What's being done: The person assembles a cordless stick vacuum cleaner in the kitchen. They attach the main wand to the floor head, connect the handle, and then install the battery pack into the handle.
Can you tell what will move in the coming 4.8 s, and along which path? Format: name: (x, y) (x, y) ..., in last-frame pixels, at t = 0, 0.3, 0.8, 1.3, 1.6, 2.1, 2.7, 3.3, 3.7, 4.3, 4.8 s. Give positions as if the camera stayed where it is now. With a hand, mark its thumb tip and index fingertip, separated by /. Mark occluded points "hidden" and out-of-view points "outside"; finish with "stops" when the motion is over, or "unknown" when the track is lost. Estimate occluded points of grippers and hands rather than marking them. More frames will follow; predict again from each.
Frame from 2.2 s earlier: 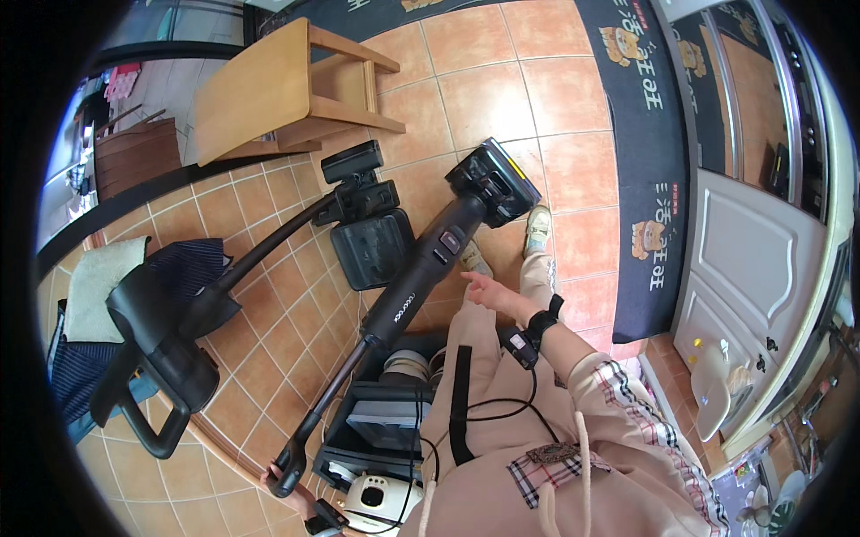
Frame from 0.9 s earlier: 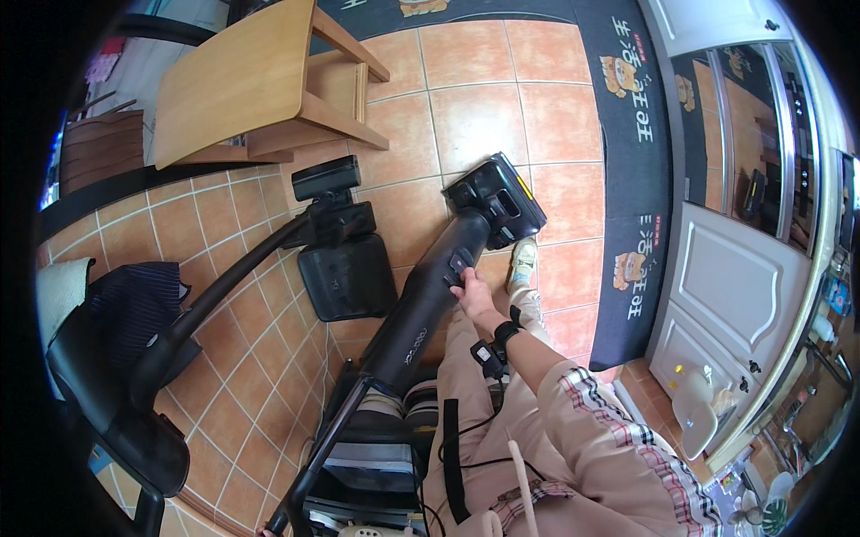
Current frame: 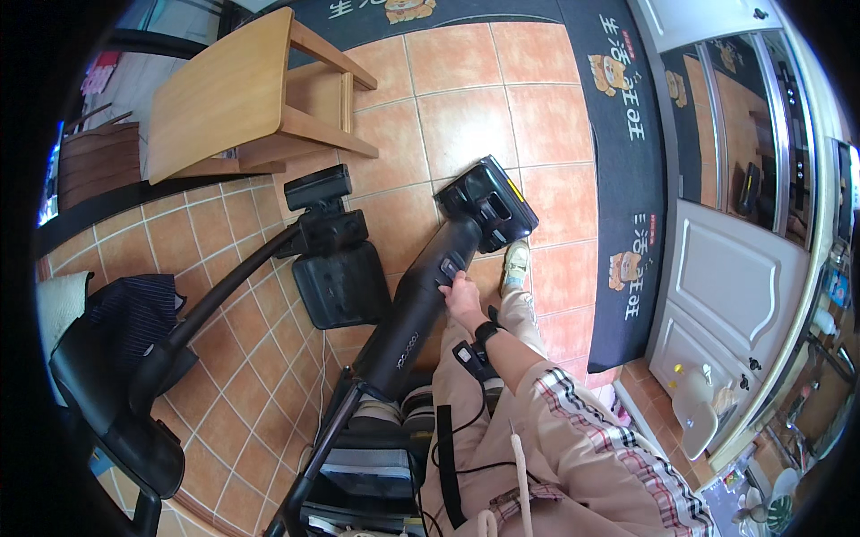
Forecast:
black upright cordless wet-dry vacuum with loop handle: (413, 318) (415, 317) (418, 310) (465, 307) (720, 406) outside (464, 474) (401, 498) (424, 411) (383, 473) outside
right hand: (439, 288)/(457, 279) (442, 289)/(459, 279) (455, 287)/(470, 279) (481, 294)/(487, 278) (560, 273)/(561, 242) unknown

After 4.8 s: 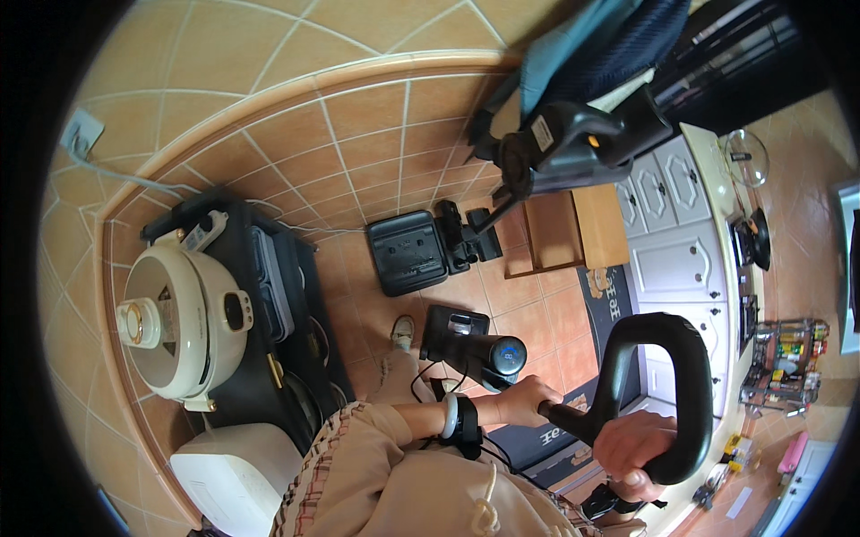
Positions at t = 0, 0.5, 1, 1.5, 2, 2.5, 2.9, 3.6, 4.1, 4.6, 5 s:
black upright cordless wet-dry vacuum with loop handle: (489, 357) (408, 327) (374, 270) (383, 233) (369, 227) (370, 221) (369, 229) (383, 242) (378, 240) (382, 250) (389, 254)
left hand: (548, 417)/(546, 413) (528, 375)/(519, 371) (490, 285)/(494, 278) (494, 238)/(498, 220) (488, 212)/(486, 205) (484, 214)/(483, 211) (485, 216)/(483, 212) (496, 233)/(495, 227) (489, 248)/(490, 239) (491, 276)/(488, 270) (501, 282)/(496, 275)
right hand: (622, 483)/(626, 475) (591, 497)/(607, 486) (506, 331)/(530, 322) (495, 194)/(518, 199) (474, 138)/(498, 147) (461, 115)/(492, 141) (461, 133)/(486, 140) (496, 167)/(514, 172) (480, 194)/(503, 207) (499, 300)/(512, 281) (519, 312)/(527, 287)

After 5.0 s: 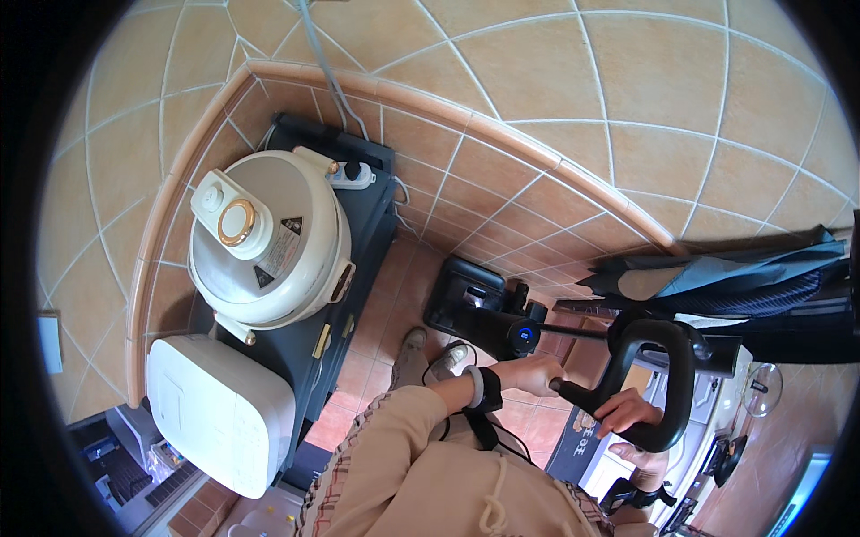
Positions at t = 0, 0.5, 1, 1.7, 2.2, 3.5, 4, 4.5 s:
black upright cordless wet-dry vacuum with loop handle: (505, 334) (500, 348) (509, 354) (511, 322) (496, 333) (505, 328) (521, 314) (519, 319)
left hand: (554, 396)/(553, 389) (530, 427)/(539, 417) (532, 405)/(538, 400) (557, 374)/(565, 362) (545, 398)/(536, 393) (544, 391)/(538, 387) (550, 385)/(547, 381) (550, 395)/(552, 391)
right hand: (606, 454)/(614, 440) (558, 500)/(570, 483) (558, 484)/(576, 484) (619, 402)/(626, 406) (595, 448)/(603, 449) (594, 456)/(606, 449) (620, 428)/(630, 429) (638, 419)/(649, 419)

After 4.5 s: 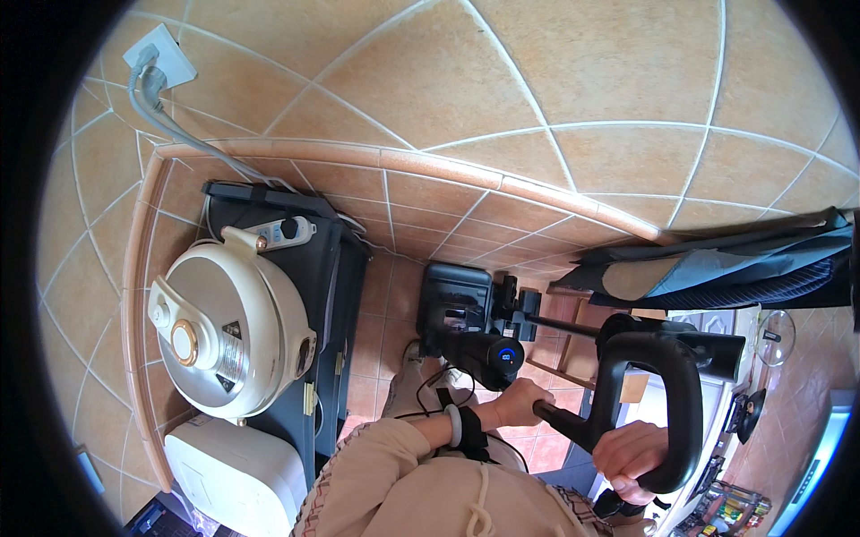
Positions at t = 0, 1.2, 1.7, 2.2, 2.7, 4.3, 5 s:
black upright cordless wet-dry vacuum with loop handle: (489, 357) (489, 336) (491, 343) (491, 359) (495, 368) (502, 374) (540, 433)
left hand: (542, 412)/(544, 409) (538, 392)/(541, 387) (545, 395)/(540, 392) (530, 429)/(532, 417) (512, 444)/(526, 431) (500, 425)/(518, 401) (524, 434)/(517, 410)
right hand: (607, 484)/(621, 480) (612, 456)/(613, 458) (603, 472)/(610, 463) (561, 513)/(570, 497) (548, 525)/(559, 519) (560, 499)/(595, 468) (557, 536)/(570, 523)

